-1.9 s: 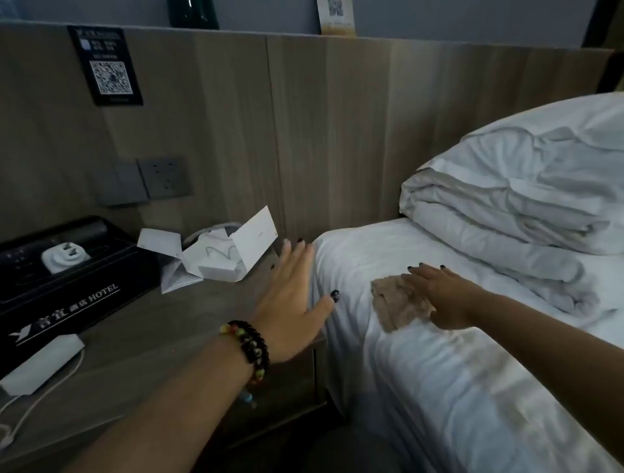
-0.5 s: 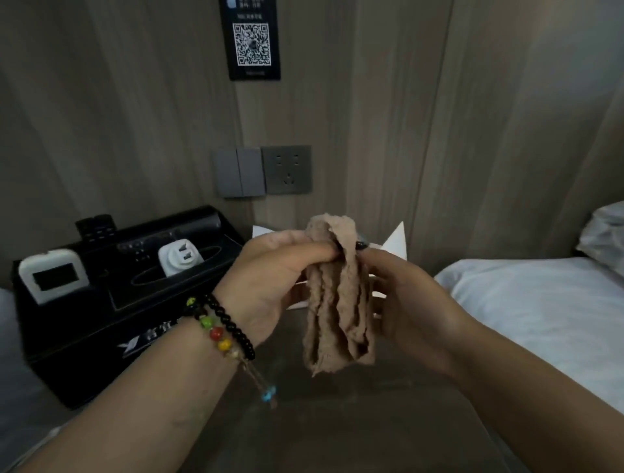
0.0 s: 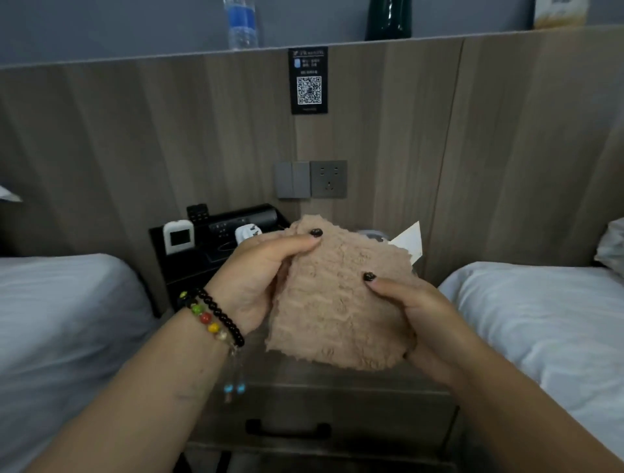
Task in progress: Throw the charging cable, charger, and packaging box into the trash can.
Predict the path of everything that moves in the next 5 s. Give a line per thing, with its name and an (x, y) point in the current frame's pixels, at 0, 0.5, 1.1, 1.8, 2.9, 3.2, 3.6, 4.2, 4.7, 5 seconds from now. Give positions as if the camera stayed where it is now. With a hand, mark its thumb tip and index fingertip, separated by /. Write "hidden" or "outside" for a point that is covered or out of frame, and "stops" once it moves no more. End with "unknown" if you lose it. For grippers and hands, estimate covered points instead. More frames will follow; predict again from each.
brown fluffy cloth: (341, 297) (382, 420) (442, 344) (403, 339) (449, 364) (442, 356) stops
grey looped strap: (372, 234) (372, 234) (372, 234) (372, 234) (372, 234) (372, 234) (372, 234) (380, 197) (333, 175) (285, 183)
thin white cord: (367, 259) (367, 259) (367, 259) (367, 259) (367, 259) (367, 259) (367, 259) (367, 259) (350, 240) (337, 226)
left hand: (323, 243)/(328, 245) (361, 350)/(368, 336) (426, 351)/(419, 341) (399, 341)/(393, 317) (364, 255)/(355, 242) (347, 265)/(348, 262) (362, 230)/(365, 224) (359, 204)/(362, 204) (306, 211)/(313, 202) (291, 228)/(298, 221)
right hand: (365, 279)/(355, 266) (425, 422)/(395, 399) (437, 302)/(431, 289) (414, 329)/(393, 329) (461, 343)/(469, 335) (460, 318)/(477, 301) (402, 204)/(409, 187) (405, 218)/(409, 206) (352, 239)/(353, 232) (346, 259)/(355, 246)

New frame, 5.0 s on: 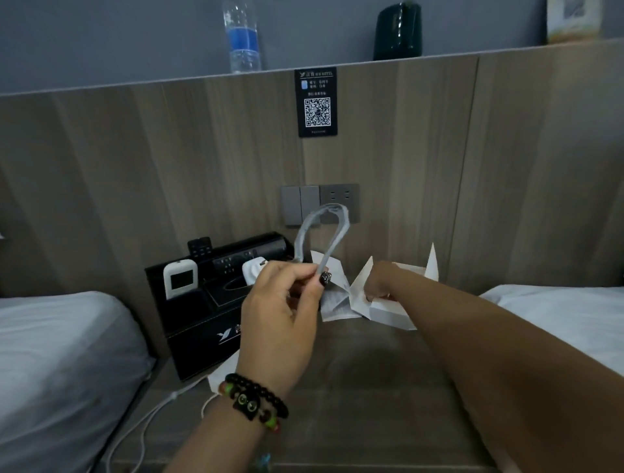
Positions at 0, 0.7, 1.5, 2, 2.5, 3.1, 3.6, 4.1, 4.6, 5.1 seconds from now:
grey looped strap: (322, 232) (273, 244) outside outside outside hidden hidden hidden hidden hidden
thin white cord: (362, 262) (322, 218) outside outside hidden hidden hidden hidden hidden hidden
small white rectangular charger: (222, 375) (222, 375) (222, 375) (222, 375) (222, 375) (222, 375) (241, 367) (135, 433) (68, 423) (124, 404)
thin white cord: (221, 417) (221, 417) (221, 417) (221, 417) (221, 417) (221, 417) (221, 417) (221, 417) (221, 417) (185, 408)
left hand: (318, 274)/(325, 266) (290, 241)/(288, 244) outside outside outside outside (239, 372)/(218, 356) (145, 450)/(140, 428) (119, 421)/(105, 423) (143, 421)/(117, 405)
right hand: (367, 292)/(373, 276) (337, 172)/(334, 182) outside outside outside (224, 456)/(202, 461) (270, 427)/(262, 422) (233, 444)/(223, 418) (206, 457)/(199, 440) (200, 422)/(190, 413)

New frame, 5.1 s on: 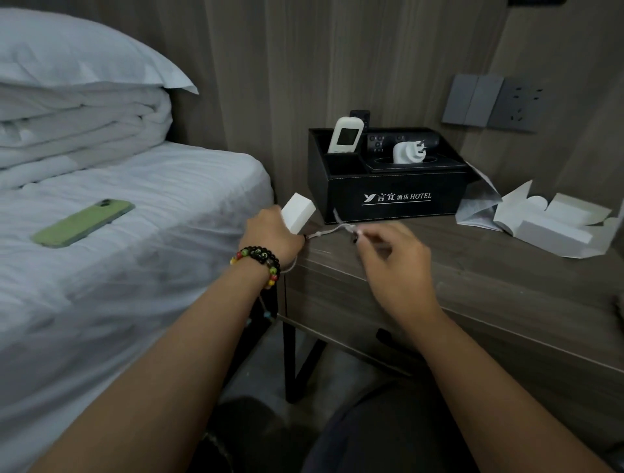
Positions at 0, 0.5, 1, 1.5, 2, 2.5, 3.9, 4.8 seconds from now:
white cardboard packaging box: (558, 224) (558, 224) (558, 224) (558, 224) (558, 224) (558, 224) (592, 191) (552, 193)
small white rectangular charger: (297, 213) (139, 425) outside outside outside hidden hidden hidden
thin white cord: (307, 239) outside hidden hidden hidden hidden hidden hidden
thin white cord: (346, 226) (221, 343) (204, 425) (189, 407) outside hidden hidden hidden
left hand: (302, 234)/(285, 218) (190, 425)/(174, 429) outside (183, 427)/(202, 413) outside (277, 282)/(286, 270) (482, 191)/(505, 178) (536, 225)/(472, 168)
right hand: (360, 237)/(352, 228) (226, 311)/(217, 312) (202, 393)/(192, 398) (191, 397)/(186, 390) (212, 417)/(208, 407) (357, 299)/(346, 280) outside (618, 259)/outside

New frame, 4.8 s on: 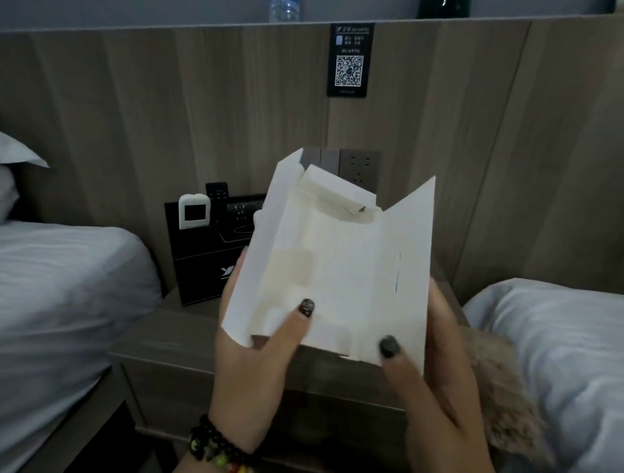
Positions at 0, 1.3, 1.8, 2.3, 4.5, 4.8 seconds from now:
white cardboard packaging box: (336, 268) (385, 309) (369, 315) (367, 325) (281, 300) (280, 315)
left hand: (315, 307)/(270, 250) (319, 321)/(300, 219) (325, 322)/(306, 231) (312, 320)/(313, 285) (306, 271)/(268, 216) (300, 282)/(260, 239)

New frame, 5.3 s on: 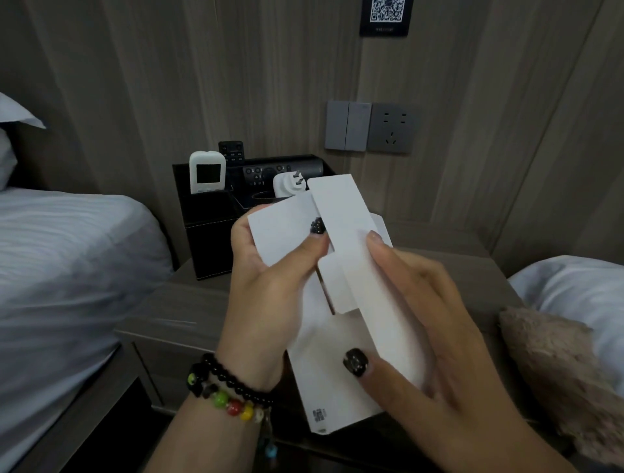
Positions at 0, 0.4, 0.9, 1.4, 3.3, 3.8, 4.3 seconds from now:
white cardboard packaging box: (342, 303) (345, 309) (350, 315) (350, 314) (362, 334) (303, 371) outside

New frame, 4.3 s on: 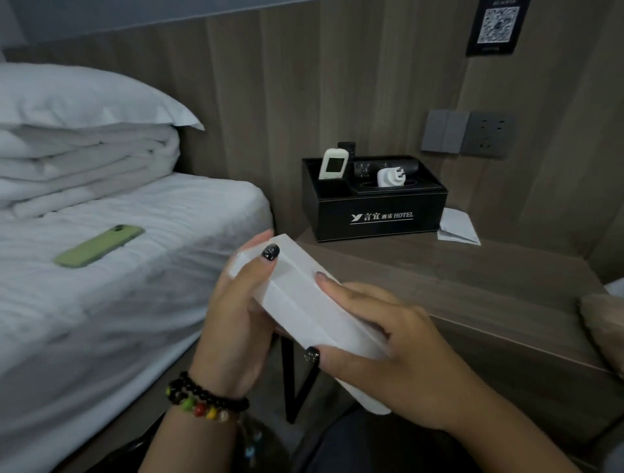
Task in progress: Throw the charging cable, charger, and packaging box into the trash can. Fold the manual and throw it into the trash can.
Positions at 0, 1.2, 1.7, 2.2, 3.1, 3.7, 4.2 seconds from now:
white cardboard packaging box: (314, 312) outside outside hidden hidden hidden hidden
white folded paper manual: (457, 227) (457, 227) (457, 227) (457, 227) (457, 227) (484, 216) (483, 129)
left hand: (279, 256)/(277, 234) outside outside (287, 324)/(291, 303) (449, 235)/(471, 223) (482, 180)/(484, 174) (439, 85)/(443, 114)
right hand: (322, 362)/(315, 268) (199, 450)/(208, 415) (212, 437)/(215, 399) (348, 303)/(342, 260) (537, 247)/(543, 226) (529, 238)/(542, 204) (602, 149)/(535, 159)

